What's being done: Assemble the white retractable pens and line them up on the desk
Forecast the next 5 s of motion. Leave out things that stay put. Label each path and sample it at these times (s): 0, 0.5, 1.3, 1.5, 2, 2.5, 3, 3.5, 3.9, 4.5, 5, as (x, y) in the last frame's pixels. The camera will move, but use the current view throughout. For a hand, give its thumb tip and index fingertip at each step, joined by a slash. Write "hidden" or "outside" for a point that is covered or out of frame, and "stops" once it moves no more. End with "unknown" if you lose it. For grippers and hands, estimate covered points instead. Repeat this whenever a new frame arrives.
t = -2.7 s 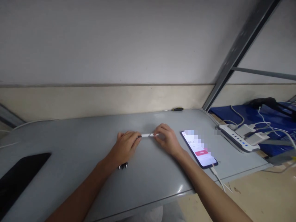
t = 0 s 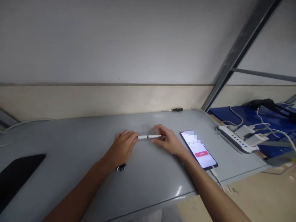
white retractable pen: (143, 137) (143, 138) (143, 139) (144, 138) (172, 136) (171, 136) (171, 136) (172, 136) (165, 130) (167, 135) (171, 144)
white retractable pen: (124, 166) (124, 166) (124, 166) (124, 166) (124, 166) (124, 166) (124, 166) (124, 166) (124, 166) (124, 166) (130, 141)
left hand: (138, 139)/(140, 141) (138, 140)/(139, 142) (137, 139)/(138, 145) (138, 138)/(137, 143) (135, 138)/(136, 138) (133, 138)/(134, 138) (132, 138)/(133, 138) (132, 138)/(133, 138) (132, 138)/(133, 139) (131, 139)/(132, 139) (131, 141)/(128, 144)
right hand: (153, 137)/(153, 137) (153, 138)/(154, 135) (151, 139)/(153, 145) (152, 138)/(154, 144) (169, 120)/(168, 117) (169, 120)/(167, 116) (169, 120)/(167, 116) (169, 119)/(168, 119) (162, 130)/(163, 128) (166, 135)/(165, 132) (163, 134)/(162, 130)

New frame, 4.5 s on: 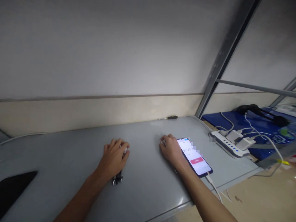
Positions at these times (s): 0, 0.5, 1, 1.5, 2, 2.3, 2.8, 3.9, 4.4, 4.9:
white retractable pen: (164, 143) (168, 153) (174, 168) (174, 168) (174, 168) hidden hidden hidden hidden hidden
white retractable pen: (125, 154) (126, 152) (142, 156) (143, 147) (142, 146) (141, 147) (142, 147) (143, 148) (143, 148) (137, 143)
left hand: (128, 150)/(129, 150) (128, 152)/(125, 155) (142, 156)/(139, 160) (139, 151)/(140, 153) (135, 148)/(136, 152) (129, 150)/(131, 157) (135, 150)/(139, 150) (137, 150)/(138, 152) (138, 150)/(139, 153) (132, 145)/(138, 143)
right hand: (163, 144)/(161, 141) (160, 143)/(159, 139) (144, 157)/(141, 155) (152, 140)/(152, 144) (152, 140)/(153, 153) (151, 144)/(152, 153) (152, 144)/(150, 146) (151, 148)/(148, 146) (152, 149)/(150, 150) (159, 140)/(157, 137)

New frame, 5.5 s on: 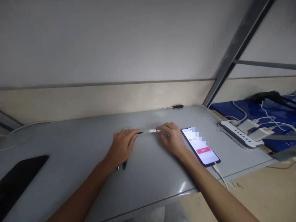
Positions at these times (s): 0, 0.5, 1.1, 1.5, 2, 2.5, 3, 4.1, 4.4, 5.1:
white retractable pen: (146, 131) (146, 134) (145, 138) (143, 135) (144, 135) (144, 135) (143, 135) (153, 132) (172, 132) (171, 134)
left hand: (137, 135)/(142, 134) (139, 137)/(140, 139) (141, 139)/(143, 141) (138, 137)/(141, 139) (138, 137)/(140, 139) (138, 137)/(140, 139) (138, 137)/(140, 139) (138, 139)/(142, 136) (139, 137)/(140, 137) (138, 137)/(138, 136)
right hand: (161, 132)/(156, 131) (157, 135)/(151, 133) (153, 137)/(151, 140) (155, 135)/(154, 138) (153, 135)/(154, 136) (154, 135)/(154, 136) (153, 137)/(154, 135) (162, 124)/(160, 129) (171, 118)/(169, 115) (170, 118)/(169, 117)

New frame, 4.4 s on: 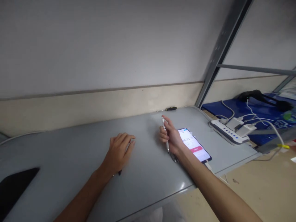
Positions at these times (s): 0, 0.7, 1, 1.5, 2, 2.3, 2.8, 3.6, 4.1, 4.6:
black and clear pen: (120, 172) (120, 172) (120, 172) (120, 172) (122, 161) (136, 144) (138, 141) (137, 142) (140, 142) (141, 142)
left hand: (134, 142)/(136, 141) (133, 142)/(134, 141) (132, 142)/(132, 141) (126, 144)/(127, 143) (127, 146)/(128, 145) (137, 146)/(137, 144) (137, 143)/(138, 143) (131, 142)/(132, 149) (137, 144)/(137, 146) (136, 144)/(136, 147)
right hand: (164, 121)/(162, 118) (163, 121)/(162, 120) (160, 123)/(158, 122) (159, 138)/(156, 133) (161, 138)/(157, 132) (150, 143)/(146, 133) (149, 136)/(151, 143) (147, 139)/(147, 142) (147, 143)/(146, 140) (148, 142)/(147, 140)

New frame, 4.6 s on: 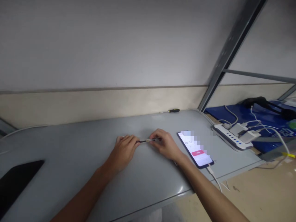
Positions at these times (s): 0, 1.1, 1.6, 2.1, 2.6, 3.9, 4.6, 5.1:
left hand: (139, 143)/(138, 146) (136, 140)/(141, 138) (136, 141)/(140, 138) (135, 141)/(141, 139) (137, 141)/(141, 139) (140, 143)/(142, 144) stops
right hand: (151, 142)/(150, 140) (159, 136)/(156, 134) (160, 136)/(157, 134) (154, 140)/(150, 138) (155, 138)/(151, 136) (150, 143)/(150, 137) (151, 142)/(151, 141) (152, 140)/(152, 145)

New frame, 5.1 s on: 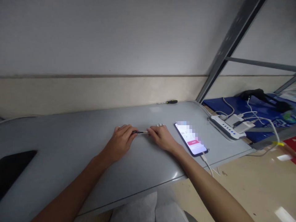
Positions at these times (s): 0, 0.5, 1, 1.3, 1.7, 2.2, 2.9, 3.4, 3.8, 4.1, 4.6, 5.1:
black and clear pen: (142, 132) (141, 133) (141, 134) (143, 128) (163, 130) (164, 130) (164, 130) (158, 132) (159, 139) (161, 140) (158, 145) (158, 145)
white retractable pen: (119, 127) (119, 127) (119, 127) (119, 127) (119, 127) (119, 127) (119, 127) (119, 127) (119, 127) (119, 127) (115, 143) (121, 133)
left hand: (136, 133)/(138, 134) (135, 133)/(136, 135) (132, 132)/(134, 135) (133, 132)/(136, 127) (130, 128)/(132, 127) (130, 129)/(131, 128) (131, 130)/(131, 128) (129, 129)/(130, 129) (128, 128)/(129, 128) (125, 127)/(126, 127) (118, 129)/(115, 128) (122, 134)/(122, 132)
right hand: (147, 130)/(148, 136) (145, 131)/(146, 137) (145, 132)/(148, 142) (150, 124)/(150, 126) (162, 116)/(162, 110) (164, 114)/(163, 110) (164, 114)/(164, 112) (157, 120)/(156, 118) (152, 129)/(154, 126) (158, 132)/(154, 126) (153, 130)/(153, 124) (153, 133)/(152, 129)

